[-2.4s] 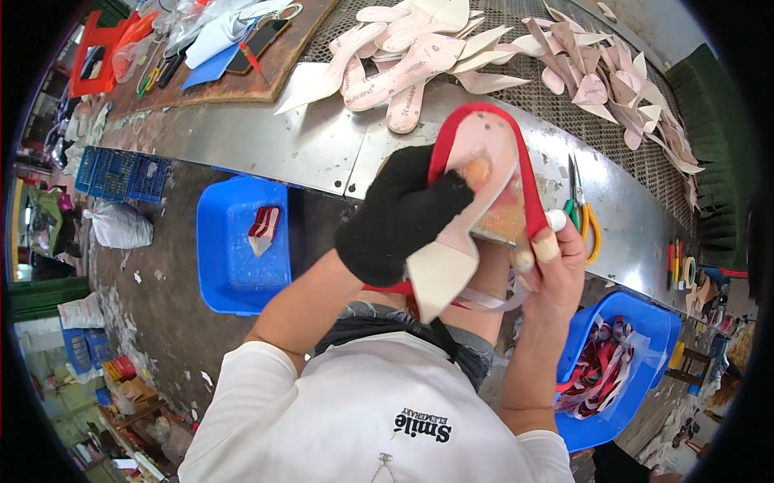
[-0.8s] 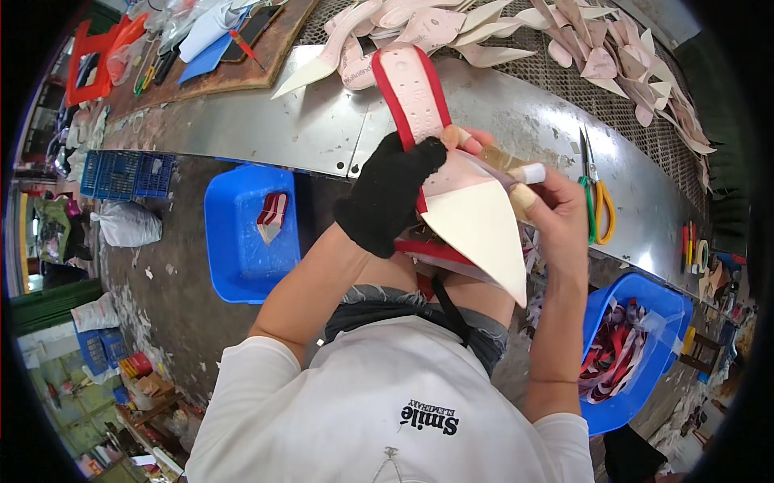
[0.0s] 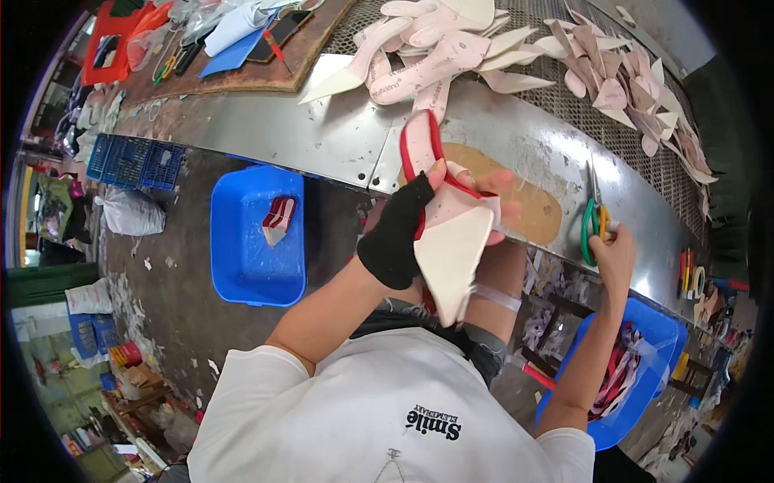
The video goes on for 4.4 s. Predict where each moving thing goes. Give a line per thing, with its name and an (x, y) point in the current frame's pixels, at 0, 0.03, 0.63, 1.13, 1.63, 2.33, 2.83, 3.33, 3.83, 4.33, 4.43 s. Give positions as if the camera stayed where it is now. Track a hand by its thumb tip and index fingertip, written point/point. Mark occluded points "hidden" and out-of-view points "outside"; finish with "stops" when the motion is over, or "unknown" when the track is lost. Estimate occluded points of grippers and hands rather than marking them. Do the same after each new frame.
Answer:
pink insole with pointed cream toe: (445, 211) (445, 209) (443, 192) (466, 198) (473, 191) (493, 200) (493, 221) (494, 222) (514, 232) (486, 213) (485, 207)
scissors with green and yellow handles: (595, 211) (594, 207) (491, 287) (553, 192) (569, 217) stops
long red binding strip: (472, 191) (470, 183) (470, 157) (451, 263) (380, 237) (379, 235) (373, 236) (368, 237) (445, 278) hidden hidden
left hand: (437, 163)/(463, 177) (436, 161)/(461, 172) (422, 153)/(443, 162) (458, 160)/(468, 169) (495, 197)/(489, 178) (499, 179)/(493, 168) (501, 224)/(489, 214) (505, 229)/(498, 214) (510, 209)/(510, 213) (480, 220)/(479, 162) (483, 219)/(478, 168)
right hand: (592, 237)/(607, 229) (588, 239)/(603, 230) (465, 280)/(483, 255) (550, 215)/(544, 202) (498, 220)/(505, 224) (495, 199)/(513, 209) (546, 144)/(543, 163) (522, 153)/(525, 149) (533, 152)/(535, 152) (528, 158)/(524, 166) (525, 156)/(520, 162)

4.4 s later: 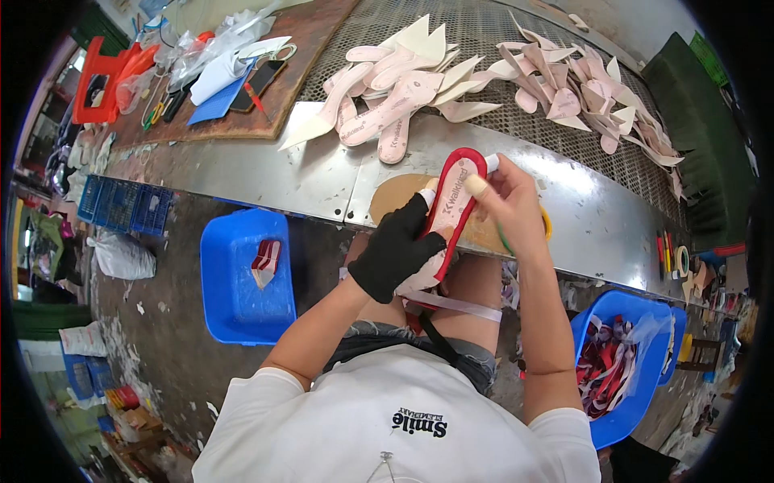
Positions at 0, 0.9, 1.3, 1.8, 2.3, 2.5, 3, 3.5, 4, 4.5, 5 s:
pink insole with pointed cream toe: (444, 225) (458, 229) (469, 219) (461, 248) (605, 191) (604, 203) stops
pink insole with pointed cream toe: (394, 106) (394, 106) (394, 106) (394, 106) (394, 106) (394, 106) (394, 106) (403, 85) (395, 122) (438, 193) (436, 192)
scissors with green and yellow handles: (508, 220) (508, 220) (508, 220) (508, 220) (508, 220) (525, 200) (555, 190) stops
long red binding strip: hidden hidden hidden hidden (429, 237) (443, 236) (471, 197) (514, 203) (504, 191) (493, 226) (453, 171)
left hand: (446, 237)/(438, 193) (439, 260)/(441, 232) (444, 268)/(446, 234) (453, 233)/(471, 227) (426, 220)/(436, 206) (430, 199)/(442, 207) (464, 214)/(471, 222) (415, 105)/(394, 76) (386, 134)/(403, 116) (416, 175)/(416, 139) (417, 181)/(416, 161)
right hand: (476, 175)/(473, 181) (472, 168)/(492, 135) (515, 139)/(504, 123) (510, 224)/(506, 204) (583, 216)/(597, 206) (493, 234)/(508, 207) (493, 211)/(477, 190) (512, 210)/(501, 206) (501, 197)/(494, 191) (493, 233)/(490, 221) (453, 174)/(452, 167)

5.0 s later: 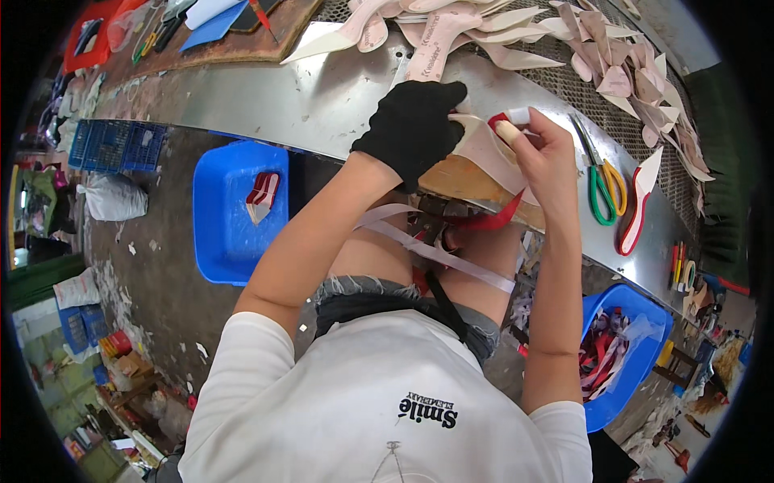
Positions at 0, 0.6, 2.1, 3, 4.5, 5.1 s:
pink insole with pointed cream toe: (478, 145) (474, 148) (506, 179) (464, 135) (483, 191) (465, 184)
long red binding strip: (501, 124) (499, 130) (517, 170) (508, 215) (525, 208) (505, 178)
left hand: (454, 127)/(456, 103) (460, 127)/(450, 107) (491, 158)/(505, 141) (519, 196)/(526, 171) (478, 130)/(476, 112) (480, 134)/(493, 150)
right hand: (501, 127)/(500, 120) (492, 127)/(505, 127) (536, 175)/(536, 166) (525, 204)/(542, 203) (505, 198)/(520, 185) (516, 201)/(520, 185)

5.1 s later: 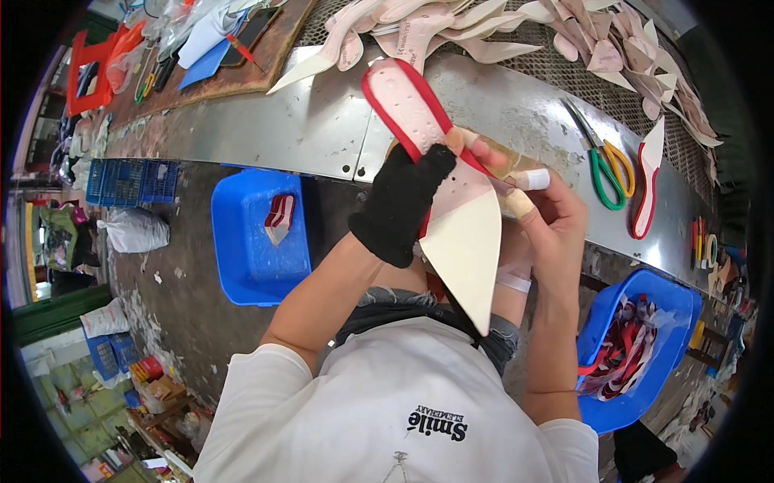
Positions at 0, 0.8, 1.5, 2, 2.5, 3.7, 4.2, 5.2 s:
pink insole with pointed cream toe: (450, 187) (435, 218) (437, 230) (456, 194) (459, 185) (485, 229) (484, 234) (485, 188)
scissors with green and yellow handles: (601, 153) (599, 152) (480, 323) (575, 168) (579, 176) stops
long red binding strip: (490, 175) (474, 200) (470, 201) hidden hidden hidden hidden hidden
left hand: (455, 135)/(475, 149) (428, 173)/(446, 184) (420, 188)/(443, 195) (450, 156)/(459, 160) (481, 167)/(481, 154) (503, 220)/(491, 223) (493, 235)/(485, 226) (481, 185)/(484, 145)
right hand: (506, 198)/(508, 180) (609, 176)/(618, 157) (456, 306)/(477, 288) (545, 199)/(541, 179) (493, 198)/(494, 197) (546, 148)/(545, 171) (524, 159)/(524, 157) (507, 169)/(501, 176)

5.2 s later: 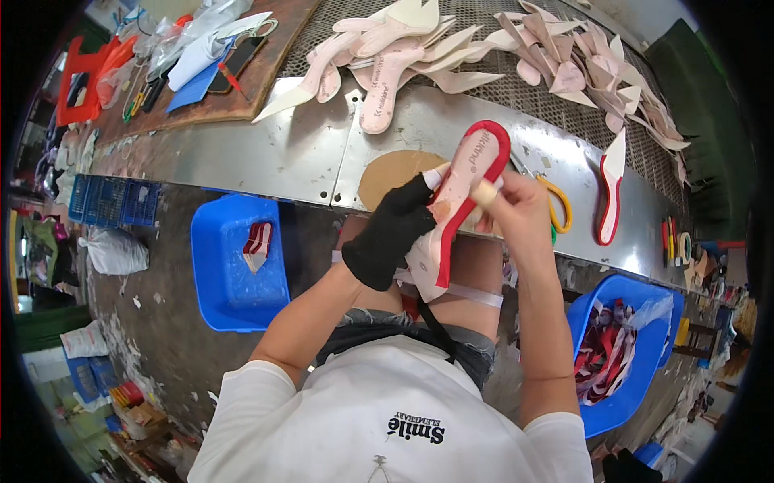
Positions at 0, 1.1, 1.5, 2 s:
pink insole with pointed cream toe: (450, 208) (459, 208) (454, 198) (431, 170)
left hand: (446, 205)/(449, 169) (449, 239)/(444, 219) (443, 234)/(448, 210) (432, 186)/(430, 168)
right hand: (469, 189)/(464, 196) (478, 139)/(501, 111) (526, 124)/(518, 123) (449, 219)/(460, 220)

